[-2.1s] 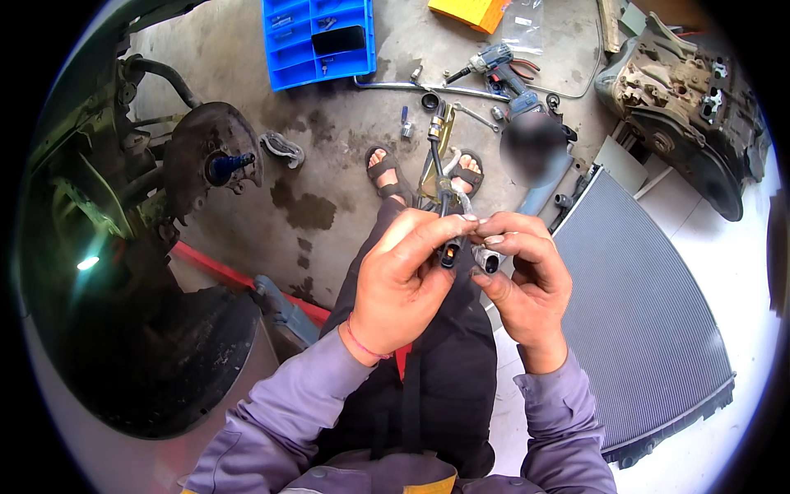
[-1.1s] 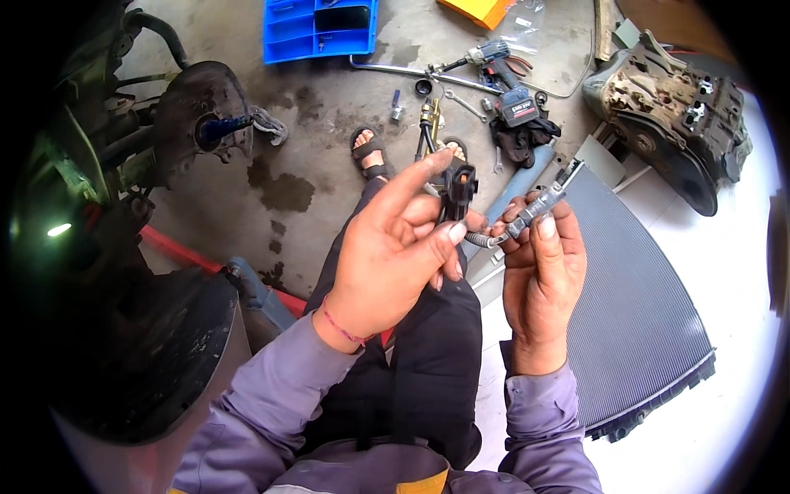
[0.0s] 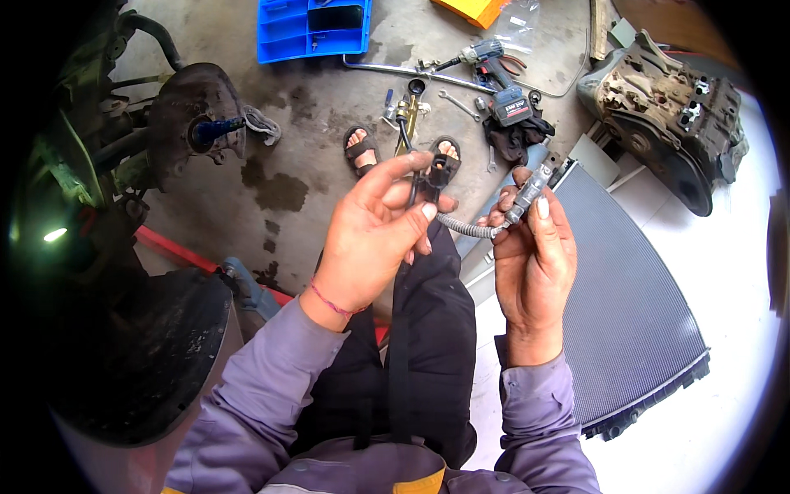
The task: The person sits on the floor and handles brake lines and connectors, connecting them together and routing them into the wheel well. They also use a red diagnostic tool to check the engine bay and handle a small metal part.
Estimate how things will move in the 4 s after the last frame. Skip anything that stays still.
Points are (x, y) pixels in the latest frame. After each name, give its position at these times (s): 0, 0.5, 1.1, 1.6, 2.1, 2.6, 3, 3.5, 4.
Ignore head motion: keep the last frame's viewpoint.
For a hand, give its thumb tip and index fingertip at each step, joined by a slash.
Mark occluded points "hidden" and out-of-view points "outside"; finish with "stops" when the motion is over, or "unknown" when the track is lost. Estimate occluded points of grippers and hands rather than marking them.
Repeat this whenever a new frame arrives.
black sensor cable with gold brackets: (410, 148) (430, 161) (431, 157) (412, 149) (402, 157) (418, 166) (387, 178) (489, 260) (516, 373)
worn gray sensor cable: (469, 228) (480, 241) (451, 187) (447, 189) (445, 198) (423, 233) (421, 208) (451, 281) (540, 399)
left hand: (434, 207)/(425, 158) (447, 221)/(446, 174) (448, 241)/(448, 195) (375, 202)/(384, 167) (313, 202)/(342, 169) (337, 208)/(372, 169) (314, 201)/(319, 169) (418, 221)/(409, 210) (481, 215)/(486, 206)
right hand: (546, 195)/(519, 167) (539, 216)/(522, 187) (474, 251)/(503, 224) (499, 243)/(517, 219) (502, 242)/(510, 218) (491, 255)/(481, 234) (526, 266)/(515, 246) (643, 420)/(622, 410) outside

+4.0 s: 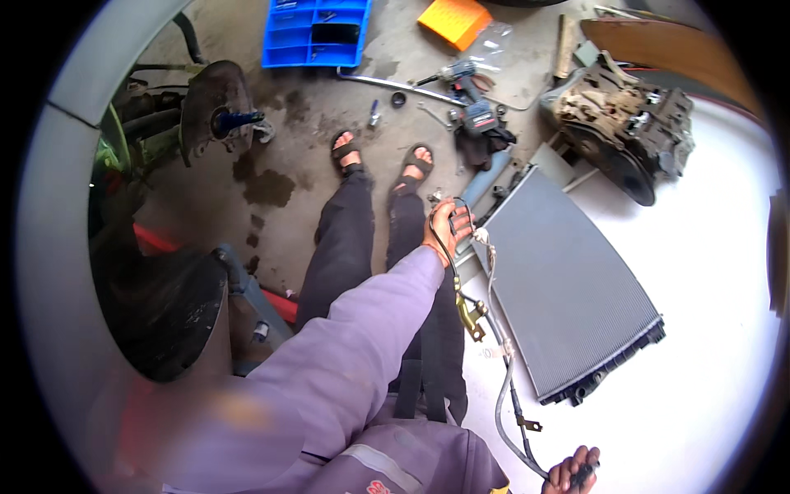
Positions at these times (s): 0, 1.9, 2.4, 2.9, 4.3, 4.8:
black sensor cable with gold brackets: (481, 324) (660, 431) (705, 462) hidden hidden hidden
worn gray sensor cable: (504, 346) (613, 468) (645, 488) outside hidden hidden
left hand: (450, 204)/(453, 198) (620, 348)/(627, 329) unknown

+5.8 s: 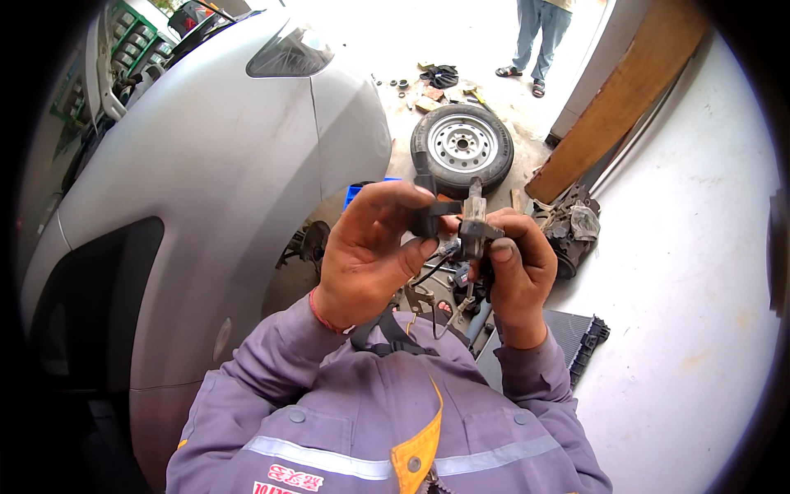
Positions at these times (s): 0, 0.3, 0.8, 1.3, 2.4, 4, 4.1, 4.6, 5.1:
black sensor cable with gold brackets: (430, 222) (456, 210) (487, 174) (503, 183) (524, 207) (420, 225) (415, 224) (413, 208) (392, 215)
worn gray sensor cable: (469, 266) (472, 267) (457, 287) (459, 307) (472, 312) (470, 249) (462, 246) (455, 253) (441, 247)
left hand: (431, 250)/(424, 192) (430, 270)/(427, 221) (428, 277)/(438, 218) (440, 293)/(455, 253) (452, 303)/(459, 263) (422, 271)/(424, 234) (416, 272)/(418, 233) (412, 271)/(406, 238) (400, 257)/(407, 237)
right hand: (497, 244)/(483, 226) (487, 276)/(483, 238) (461, 309)/(476, 265) (462, 323)/(480, 290) (481, 336)/(493, 303) (484, 267)/(479, 247) (478, 260)/(473, 242) (467, 269)/(468, 244) (452, 268)/(465, 243)

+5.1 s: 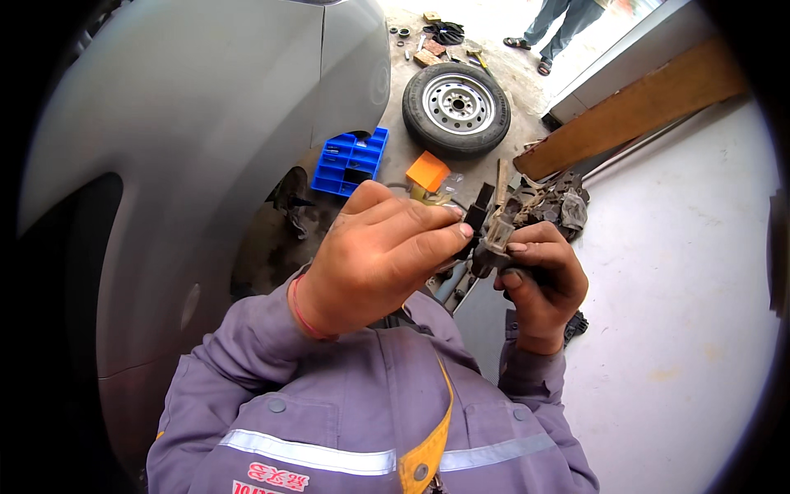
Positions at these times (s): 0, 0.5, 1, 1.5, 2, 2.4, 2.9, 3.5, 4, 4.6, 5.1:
black sensor cable with gold brackets: (438, 200) (433, 208) (437, 204) (433, 204) (437, 224) (411, 186) (388, 208) (373, 210) (363, 220) (352, 227) (329, 207)
worn gray sensor cable: (491, 249) (492, 258) (490, 258) (482, 259) (462, 248) (450, 259) (404, 226) (406, 204) (422, 196) (367, 207) (367, 207)
left hand: (441, 253)/(461, 236) (434, 264)/(462, 244) (434, 270)/(459, 251) (427, 274)/(450, 252) (410, 259)/(435, 229) (352, 187)/(354, 148) (364, 194)/(361, 184) (343, 202)/(341, 197) (317, 222)/(313, 215) (324, 210)/(322, 191) (265, 212)/(260, 206)
right hand: (504, 279)/(516, 248) (500, 284)/(515, 258) (500, 284)/(511, 261) (494, 285)/(502, 258) (480, 257)/(482, 236) (525, 194)/(521, 178) (432, 242)/(427, 230) (496, 206)/(489, 206) (478, 203)/(476, 203) (376, 205)/(372, 200) (390, 177)/(384, 172)

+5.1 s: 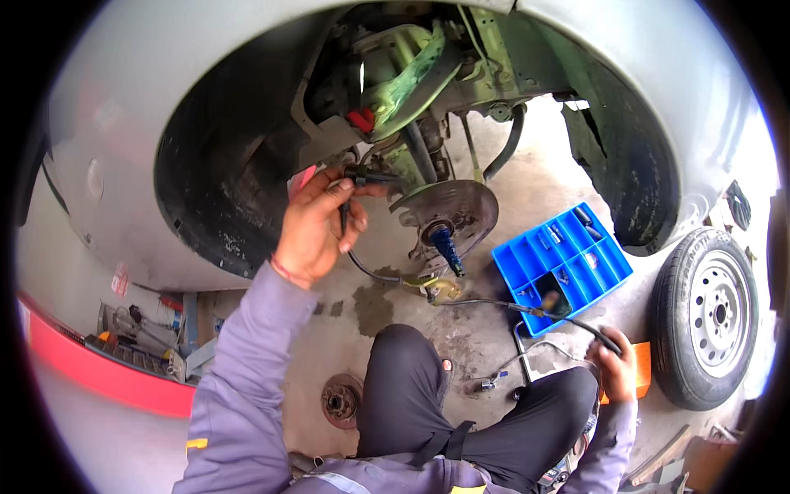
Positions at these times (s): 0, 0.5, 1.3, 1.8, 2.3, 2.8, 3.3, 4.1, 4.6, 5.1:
black sensor cable with gold brackets: (475, 301) (398, 325) (420, 279) (429, 258) (515, 283) (618, 189) (568, 222) (519, 205) (512, 206) (478, 153)
left hand: (349, 182)/(363, 169) (362, 197)/(370, 201) (429, 188)/(438, 177) (366, 229)/(375, 201) (425, 153)/(443, 124) (598, 132)/(597, 126) (370, 192)/(380, 182) (439, 180)/(456, 174) (432, 196)/(451, 194) (426, 185)/(446, 184)
right hand: (603, 349)/(603, 332) (561, 475)/(545, 476) (432, 398)/(413, 397) (536, 374)/(519, 368) unknown

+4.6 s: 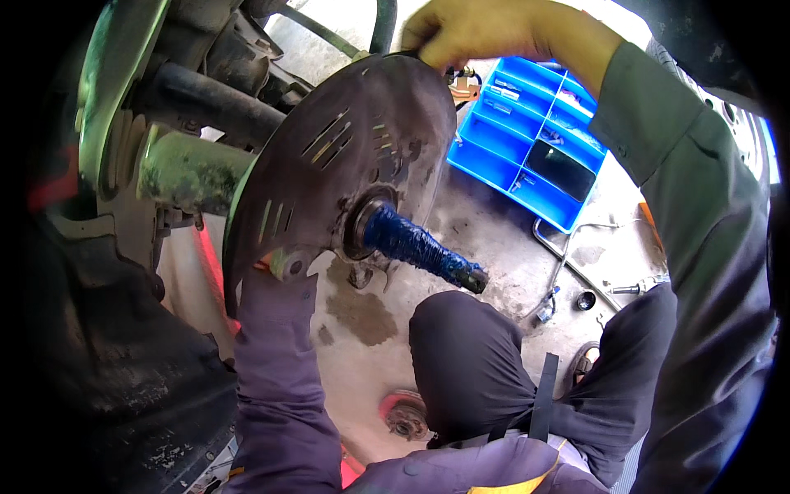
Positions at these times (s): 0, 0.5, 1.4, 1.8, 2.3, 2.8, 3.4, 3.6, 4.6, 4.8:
black sensor cable with gold brackets: (462, 84) (332, 27) (423, 47) (420, 68) (467, 25) (642, 79) hidden hidden hidden outside
left hand: (304, 166)/(334, 135) (279, 156)/(313, 126) (359, 159)/(396, 139) (368, 189)/(389, 151) (343, 164)/(371, 132) (341, 163)/(361, 124) (333, 167)/(338, 124) (344, 175)/(346, 131) (245, 67)/(281, 37) (276, 47)/(299, 72)
right hand: (407, 57)/(411, 51) (390, 6)/outside (438, 42)/(438, 30) (424, 53)/(414, 33) (489, 46)/(492, 26) unknown

